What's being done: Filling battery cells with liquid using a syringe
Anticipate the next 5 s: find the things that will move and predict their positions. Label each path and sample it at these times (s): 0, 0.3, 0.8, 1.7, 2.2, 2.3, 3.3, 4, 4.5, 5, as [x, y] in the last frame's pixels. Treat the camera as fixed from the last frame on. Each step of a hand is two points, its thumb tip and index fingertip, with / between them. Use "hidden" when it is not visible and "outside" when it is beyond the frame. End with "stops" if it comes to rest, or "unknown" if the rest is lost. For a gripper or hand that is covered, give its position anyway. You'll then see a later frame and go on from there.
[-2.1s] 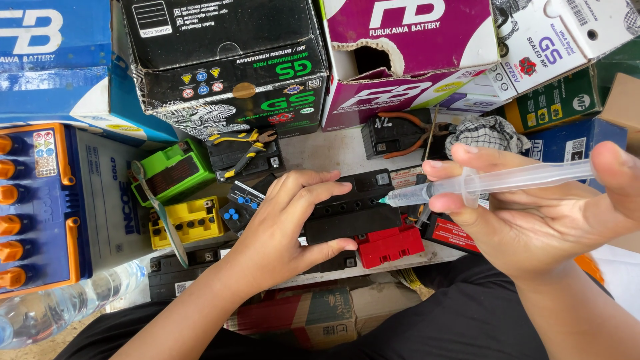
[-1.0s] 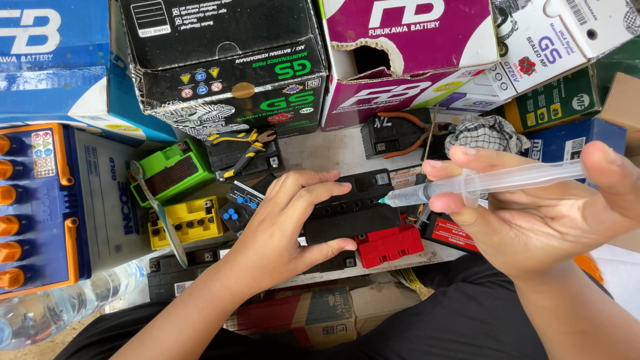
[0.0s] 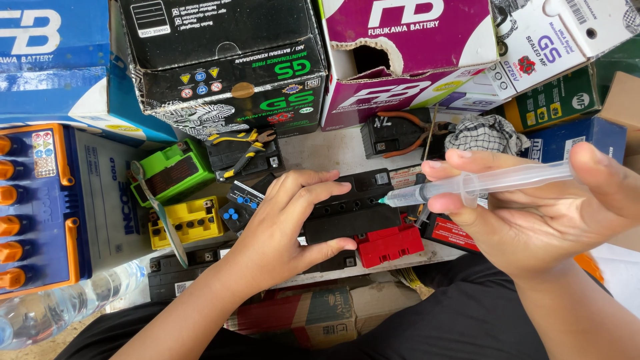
clear plastic syringe with green needle hub: [473, 185] [472, 185] [470, 186] [468, 187] [468, 188] [468, 188] [483, 161] [517, 91] [458, 108] [454, 116]
right hand: [446, 209]/[564, 166] [445, 210]/[564, 169] [445, 210]/[559, 177] [448, 210]/[560, 167] [446, 212]/[560, 169] [446, 212]/[560, 168] [479, 160]/[592, 97] [604, 55]/[570, 19] [542, 61]/[458, 96] [532, 76]/[446, 129]

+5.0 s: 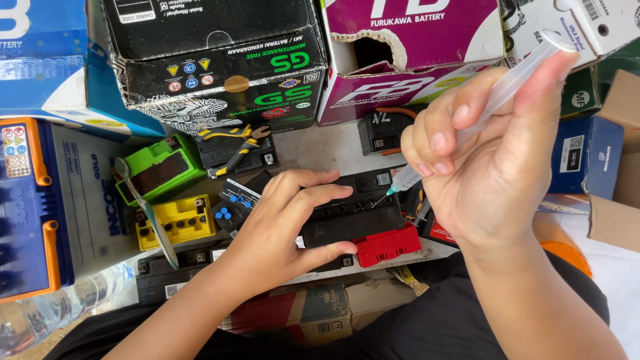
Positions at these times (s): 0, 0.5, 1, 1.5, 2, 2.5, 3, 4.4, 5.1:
clear plastic syringe with green needle hub: [476, 116] [490, 124] [493, 126] [493, 123] [485, 128] [480, 131] [482, 135] [488, 138] [486, 139]
right hand: [571, 74]/[466, 130] [600, 92]/[480, 145] [615, 97]/[494, 152] [616, 95]/[495, 153] [598, 97]/[480, 156] [596, 102]/[479, 164] [596, 110]/[480, 176] [594, 122]/[485, 180] [603, 114]/[482, 185]

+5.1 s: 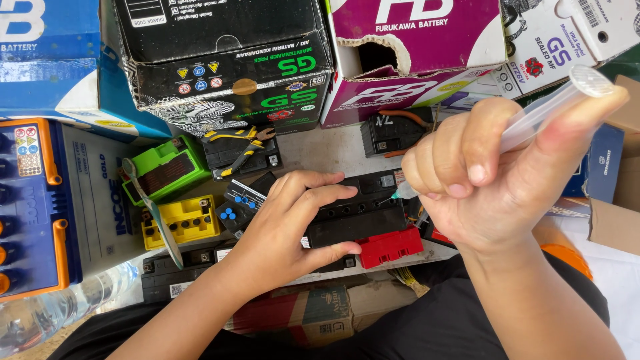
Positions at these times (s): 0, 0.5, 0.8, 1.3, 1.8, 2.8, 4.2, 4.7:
clear plastic syringe with green needle hub: [492, 139] [486, 140] [513, 131] [567, 122] [532, 124] [529, 122] [527, 123] [522, 125]
right hand: [606, 115]/[487, 184] [604, 113]/[483, 184] [626, 121]/[492, 163] [588, 120]/[639, 26] [514, 131]/[556, 60] [511, 130]/[551, 65] [515, 130]/[547, 60] [505, 132]/[541, 66]

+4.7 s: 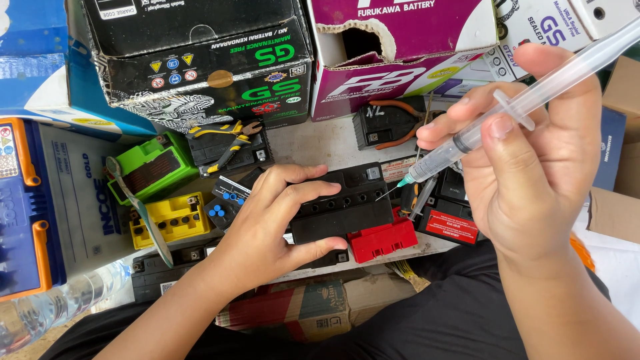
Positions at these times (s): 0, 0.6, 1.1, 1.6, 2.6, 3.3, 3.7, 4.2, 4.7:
clear plastic syringe with green needle hub: [511, 112] [512, 112] [521, 109] [502, 122] [558, 110] [556, 106] [562, 104] [561, 102] [518, 120]
left hand: [345, 249]/[333, 187] [344, 249]/[332, 187] [343, 249]/[333, 187] [343, 248]/[333, 187] [371, 225]/[376, 202] [373, 224]/[379, 200] [375, 220]/[368, 203] [377, 226]/[367, 207] [294, 193]/[296, 163]
right hand: [493, 120]/[530, 48] [491, 120]/[528, 50] [506, 115]/[543, 47] [490, 124]/[559, 40] [494, 138]/[609, 53] [474, 141]/[611, 56] [468, 145]/[620, 60] [457, 149]/[623, 67] [442, 157]/[620, 81]

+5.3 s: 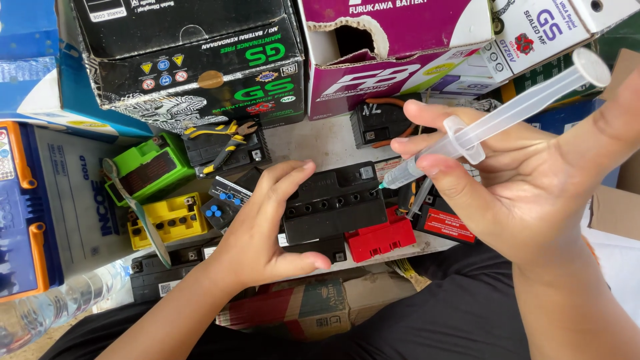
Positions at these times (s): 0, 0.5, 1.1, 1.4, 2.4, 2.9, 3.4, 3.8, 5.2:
clear plastic syringe with green needle hub: [472, 135] [463, 139] [463, 145] [461, 147] [463, 148] [460, 150] [462, 151] [465, 153] [491, 161]
left hand: [334, 267]/[312, 168] [330, 248]/[311, 169] stops
right hand: [432, 164]/[604, 73] [435, 158]/[588, 73] [438, 162]/[587, 86] [437, 161]/[565, 91] [434, 163]/[538, 78] [433, 160]/[501, 86] [428, 160]/[452, 126] [440, 158]/[557, 103] [475, 170]/[593, 107]

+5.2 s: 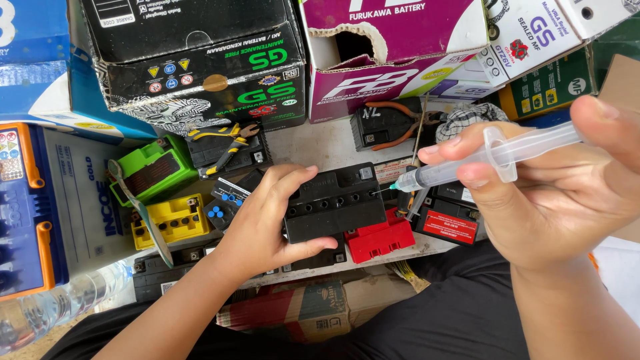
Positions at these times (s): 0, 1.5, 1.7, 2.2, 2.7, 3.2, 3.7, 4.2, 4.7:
clear plastic syringe with green needle hub: [490, 158] [498, 159] [495, 159] [490, 162] [475, 165] [464, 169] [447, 168] outside outside
left hand: [333, 245]/[314, 169] [332, 245]/[313, 170] [333, 245]/[314, 170] [333, 245]/[313, 171] [333, 245]/[313, 171] [333, 245]/[313, 171] [333, 244]/[311, 168] [333, 257]/[284, 172] outside
right hand: [474, 167]/[586, 104] [485, 168]/[585, 115] [485, 167]/[580, 121] [482, 166]/[572, 126] [472, 168]/[552, 129] [463, 172]/[534, 135] [440, 173]/[494, 134] unknown

